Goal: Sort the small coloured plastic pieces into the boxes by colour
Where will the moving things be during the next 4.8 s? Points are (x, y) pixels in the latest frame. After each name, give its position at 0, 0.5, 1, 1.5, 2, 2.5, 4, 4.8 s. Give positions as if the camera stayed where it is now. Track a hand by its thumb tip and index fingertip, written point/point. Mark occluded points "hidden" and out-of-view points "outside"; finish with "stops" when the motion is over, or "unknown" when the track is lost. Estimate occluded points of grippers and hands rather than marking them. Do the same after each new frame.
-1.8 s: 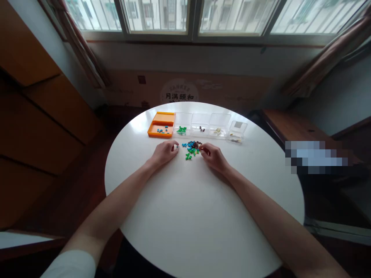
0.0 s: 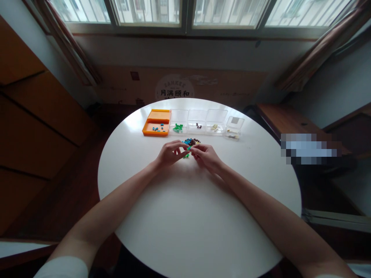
small blue plastic piece: (190, 149) (190, 148) (156, 127) hidden hidden hidden hidden hidden
small green plastic piece: hidden hidden hidden (188, 153) (187, 154) (188, 150) (191, 149) (185, 146)
left hand: (189, 152)/(189, 149) (190, 151)/(189, 149) (157, 125)/(157, 125) (164, 129)/(163, 131) (183, 146)/(179, 149) (188, 150)/(187, 152) (192, 151)/(191, 150) (190, 147)/(185, 146)
right hand: (190, 148)/(190, 151) (191, 147)/(191, 150) (190, 147)/(189, 150) (188, 154)/(187, 155) (188, 155)/(186, 156) (189, 152)/(190, 150) (192, 151)/(192, 148) (192, 148)/(191, 147)

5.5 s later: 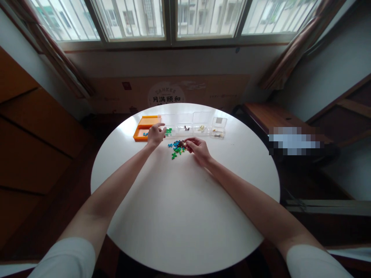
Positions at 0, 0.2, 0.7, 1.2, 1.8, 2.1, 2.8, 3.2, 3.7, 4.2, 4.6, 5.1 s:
small brown plastic piece: hidden hidden hidden hidden (184, 146) (184, 147) (177, 150) (176, 150) (177, 151) (176, 150) (177, 150) (190, 128)
left hand: (166, 129)/(166, 127) (170, 142)/(170, 143) (168, 147)/(168, 149) (168, 147)/(168, 149) (169, 147)/(168, 150) (169, 147)/(168, 150) (174, 153)/(176, 150) (175, 153)/(176, 151) (175, 152)/(174, 152) (174, 152)/(174, 152) (174, 150)/(174, 149) (171, 145)/(169, 149)
right hand: (186, 141)/(185, 141) (189, 142)/(186, 142) (188, 148)/(185, 148) (188, 149)/(183, 148) (185, 149)/(184, 150) (184, 149)/(184, 151) (176, 152)/(178, 153) (176, 151)/(178, 153) (176, 152)/(177, 153) (177, 152)/(177, 153) (177, 150)/(178, 151) (190, 128)/(190, 129)

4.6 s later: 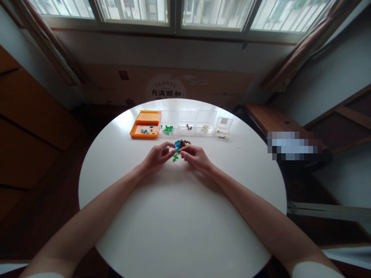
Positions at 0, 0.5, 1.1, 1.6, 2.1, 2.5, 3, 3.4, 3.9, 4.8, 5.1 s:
small brown plastic piece: (179, 152) (193, 128) hidden hidden hidden hidden hidden hidden hidden hidden hidden
small brown plastic piece: hidden hidden hidden (192, 146) (180, 150) (179, 152) stops
right hand: (180, 152)/(179, 153) (193, 127)/(193, 129) (195, 149)/(192, 147) (193, 148)/(191, 148) (181, 152)/(181, 152) (181, 154)/(180, 152) (180, 153)/(180, 152) stops

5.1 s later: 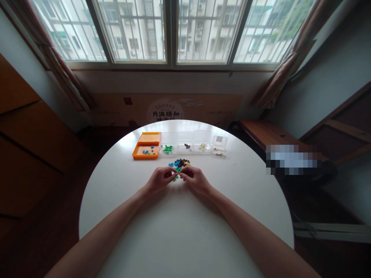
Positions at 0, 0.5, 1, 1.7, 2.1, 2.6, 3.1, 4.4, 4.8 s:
small brown plastic piece: (178, 173) (178, 173) (178, 173) (179, 173) (185, 164) (189, 147) hidden hidden hidden
small dark brown plastic piece: hidden hidden hidden hidden hidden hidden hidden (194, 161) (186, 164)
left hand: (178, 174)/(177, 175) (178, 175)/(177, 176) (177, 175)/(177, 176) (177, 174)/(177, 173) (171, 164)/(166, 173) (171, 165)/(167, 174) (171, 172)/(162, 177) (172, 173)/(164, 179) (173, 173)/(171, 173)
right hand: (179, 175)/(179, 175) (179, 175)/(179, 176) (180, 175)/(179, 175) (179, 174)/(179, 175) (185, 163)/(185, 165) (189, 146)/(187, 147) (190, 165)/(187, 161) (195, 162)/(193, 160) (185, 165)/(185, 164)

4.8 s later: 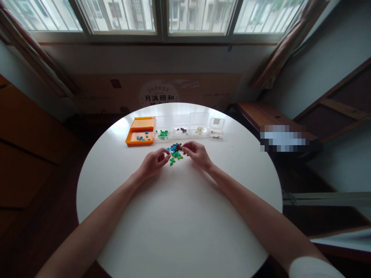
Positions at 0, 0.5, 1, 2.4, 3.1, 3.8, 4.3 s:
small dark brown plastic piece: (183, 148) (174, 159) stops
right hand: (182, 148)/(182, 148) (174, 161)/(173, 159) stops

